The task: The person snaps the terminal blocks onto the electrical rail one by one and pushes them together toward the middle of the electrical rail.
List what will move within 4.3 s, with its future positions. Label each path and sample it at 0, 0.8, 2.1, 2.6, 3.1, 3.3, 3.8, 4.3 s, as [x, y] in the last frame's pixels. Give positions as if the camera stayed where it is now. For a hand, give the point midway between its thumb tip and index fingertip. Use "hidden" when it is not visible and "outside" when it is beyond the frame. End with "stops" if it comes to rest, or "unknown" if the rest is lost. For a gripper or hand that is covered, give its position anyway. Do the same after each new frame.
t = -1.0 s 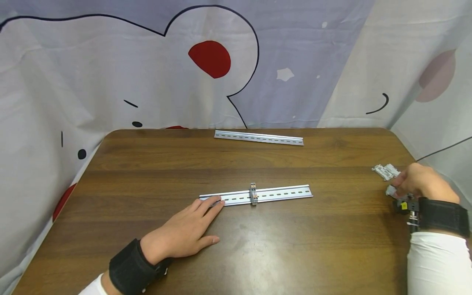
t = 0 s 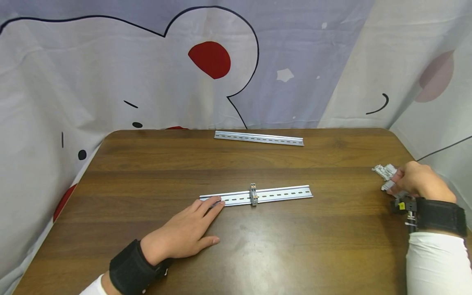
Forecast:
gray terminal block: [390, 187] [389, 187] [382, 179] [375, 177] [366, 177] [361, 177] [349, 179] [335, 180]
right hand: [385, 190] [385, 187] [373, 174] [368, 172] [359, 171] [354, 172] [342, 173] [330, 176]

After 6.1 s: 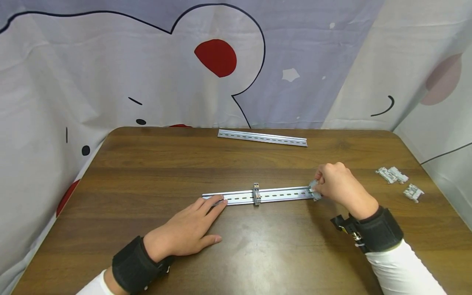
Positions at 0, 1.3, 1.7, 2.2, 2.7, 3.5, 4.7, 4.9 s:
gray terminal block: [315, 190] [314, 190] [312, 189] [312, 189] [313, 189] [312, 189] [291, 191] [286, 191]
right hand: [311, 184] [314, 181] [312, 181] [310, 182] [308, 183] [310, 187] [289, 189] [285, 189]

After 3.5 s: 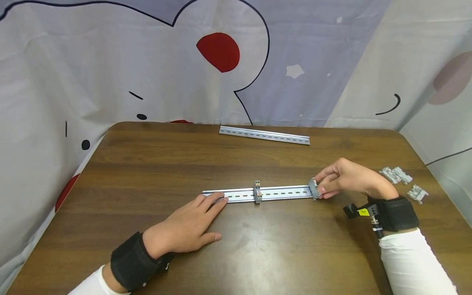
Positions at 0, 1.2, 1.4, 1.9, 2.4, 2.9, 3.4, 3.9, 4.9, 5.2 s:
metal DIN rail with mounted terminal blocks: [260, 194] [260, 194] [260, 194] [260, 194] [260, 194] [260, 194] [260, 194] [260, 194] [259, 195] [257, 182]
gray terminal block: [314, 188] [292, 190] [288, 190] [277, 191] [266, 191] [262, 191] [261, 191] [261, 192] [261, 197] [258, 180]
right hand: [313, 187] [291, 188] [286, 188] [275, 188] [266, 190] [261, 191] [261, 191] [280, 184] [309, 189] [305, 178]

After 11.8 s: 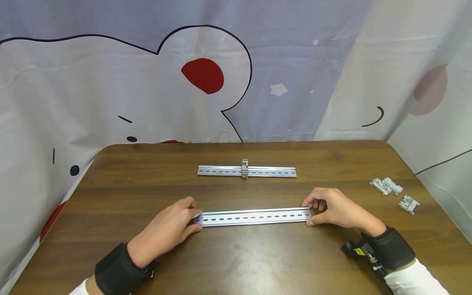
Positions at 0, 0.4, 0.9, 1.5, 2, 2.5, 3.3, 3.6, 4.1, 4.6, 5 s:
gray terminal block: [381, 186] [381, 186] [379, 186] [378, 185] [370, 186] [371, 187] [356, 188] [343, 192] [328, 198] [313, 206] [309, 206]
left hand: [200, 219] [208, 220] [213, 238] stops
right hand: [300, 213] [304, 202] [353, 176] [372, 183] [366, 187] [366, 186] [349, 183] [339, 186] [322, 193] [308, 199] [305, 199]

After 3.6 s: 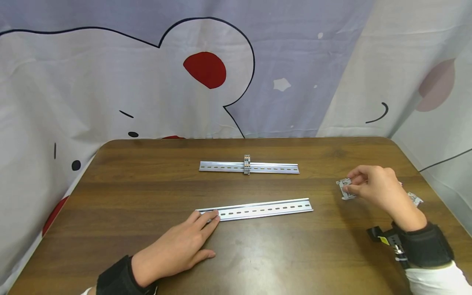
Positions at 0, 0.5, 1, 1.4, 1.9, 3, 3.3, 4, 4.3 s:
gray terminal block: [346, 188] [332, 195] [316, 202] [312, 203] [307, 203] [308, 203] [308, 203] [294, 204] [290, 203]
right hand: [341, 183] [325, 190] [311, 196] [307, 196] [304, 195] [306, 197] [305, 199] [292, 200] [288, 200]

